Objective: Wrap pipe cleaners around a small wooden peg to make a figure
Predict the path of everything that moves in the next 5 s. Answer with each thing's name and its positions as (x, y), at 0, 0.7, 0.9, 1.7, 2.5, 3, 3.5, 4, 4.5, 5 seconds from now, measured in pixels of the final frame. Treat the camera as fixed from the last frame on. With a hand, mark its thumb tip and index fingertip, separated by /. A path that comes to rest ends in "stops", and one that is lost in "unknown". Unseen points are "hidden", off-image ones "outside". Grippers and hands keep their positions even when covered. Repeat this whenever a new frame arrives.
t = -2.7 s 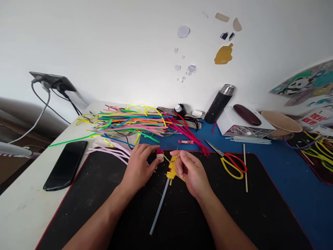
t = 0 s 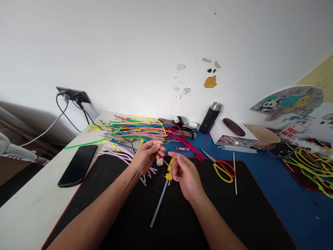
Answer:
black pipe cleaner: hidden hidden hidden hidden (183, 128) (213, 123) (150, 154) (127, 154) (137, 146) (137, 145)
left hand: (163, 144)/(161, 144) (149, 140)/(168, 142) (149, 141)/(169, 143) (155, 148)/(156, 140) (156, 148)/(158, 142) (155, 146)/(155, 142) (163, 157)/(167, 153) (160, 154)/(163, 153) (147, 142)/(149, 142) (147, 142)/(149, 142)
right hand: (178, 153)/(169, 154) (172, 152)/(168, 156) (170, 153)/(165, 156) (193, 135)/(193, 134) (204, 132)/(203, 135) (235, 137)/(231, 141) (176, 159)/(174, 166) (166, 158)/(162, 160) (182, 153)/(180, 155) (180, 184)/(181, 175)

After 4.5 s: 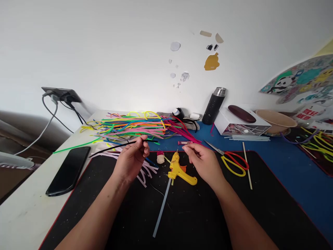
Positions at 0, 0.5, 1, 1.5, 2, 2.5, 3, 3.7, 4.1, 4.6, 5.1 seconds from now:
black pipe cleaner: (130, 143) (129, 142) (129, 144) (132, 146) (131, 151) (171, 117) (168, 121) (207, 111) (158, 117) (165, 152) (143, 147)
yellow hot glue gun: (177, 170) (176, 169) (175, 154) (174, 150) stops
short pale yellow pipe cleaner: (168, 160) (168, 160) (168, 160) (168, 160) (154, 132) (144, 112) (136, 98) (184, 122) (186, 127) stops
left hand: (142, 137)/(145, 137) (141, 138)/(144, 137) (143, 139)/(148, 139) (150, 142)/(154, 142) (165, 152)/(167, 149) (163, 146)/(168, 145) (132, 109)/(130, 110) (177, 123)/(176, 117) (180, 150)/(180, 143) (163, 151)/(164, 149) (151, 145)/(154, 144)
right hand: (185, 147)/(182, 150) (185, 183)/(185, 172) (186, 160)/(184, 156) (174, 155)/(172, 160) (166, 156)/(164, 159) (188, 141)/(185, 145) (189, 141)/(186, 145) (206, 136)/(201, 141) (186, 144)/(183, 147) (176, 150)/(174, 155) (181, 145)/(179, 150)

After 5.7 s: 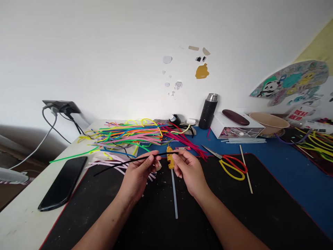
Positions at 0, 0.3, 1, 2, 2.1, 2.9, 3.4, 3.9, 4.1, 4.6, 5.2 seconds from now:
black pipe cleaner: (138, 160) (129, 163) (127, 162) (159, 206) (160, 208) (176, 209) (176, 203) (173, 205) stops
small wooden peg with pink wrap: (158, 166) (158, 166) (158, 166) (158, 166) (158, 166) (158, 166) (158, 166) (157, 165) (157, 165) (157, 164) (155, 156)
left hand: (155, 156)/(157, 152) (157, 157)/(157, 153) (153, 156)/(154, 151) (167, 176)/(171, 170) (167, 178)/(174, 172) (164, 179)/(176, 175) (162, 166)/(158, 144) (157, 170)/(156, 152) (157, 169)/(157, 153) (158, 167)/(160, 153) (155, 160)/(155, 145)
right hand: (172, 153)/(171, 155) (173, 152)/(171, 155) (168, 157)/(167, 160) (161, 169)/(156, 169) (164, 165)/(159, 161) (166, 162)/(166, 169) (171, 157)/(169, 165) (165, 161)/(164, 168) (164, 163)/(165, 169) (161, 165)/(164, 172) (162, 164)/(165, 171)

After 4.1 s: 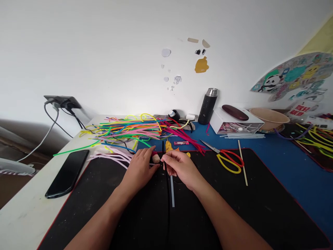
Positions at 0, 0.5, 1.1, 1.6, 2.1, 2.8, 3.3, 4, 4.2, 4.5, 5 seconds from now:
small wooden peg with pink wrap: (156, 158) (156, 157) (153, 149) (151, 146) stops
left hand: (155, 162)/(156, 147) (157, 160)/(158, 147) (154, 154)/(154, 139) (153, 151)/(149, 135) (154, 152)/(150, 135) (152, 153)/(152, 136) (150, 153)/(152, 136) (150, 153)/(153, 136) (150, 154)/(152, 136) stops
right hand: (162, 155)/(163, 161) (159, 157)/(162, 164) (159, 157)/(162, 163) (157, 161)/(161, 166) stops

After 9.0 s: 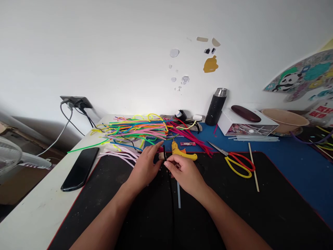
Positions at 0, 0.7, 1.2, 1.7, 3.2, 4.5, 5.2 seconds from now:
black pipe cleaner: (172, 196) (172, 196) (172, 199) (179, 200) (182, 202) (192, 204) (193, 206)
left hand: (158, 160)/(164, 142) (158, 152)/(162, 140) (160, 152)/(165, 150) (161, 154)/(165, 155) (166, 155)/(165, 156) stops

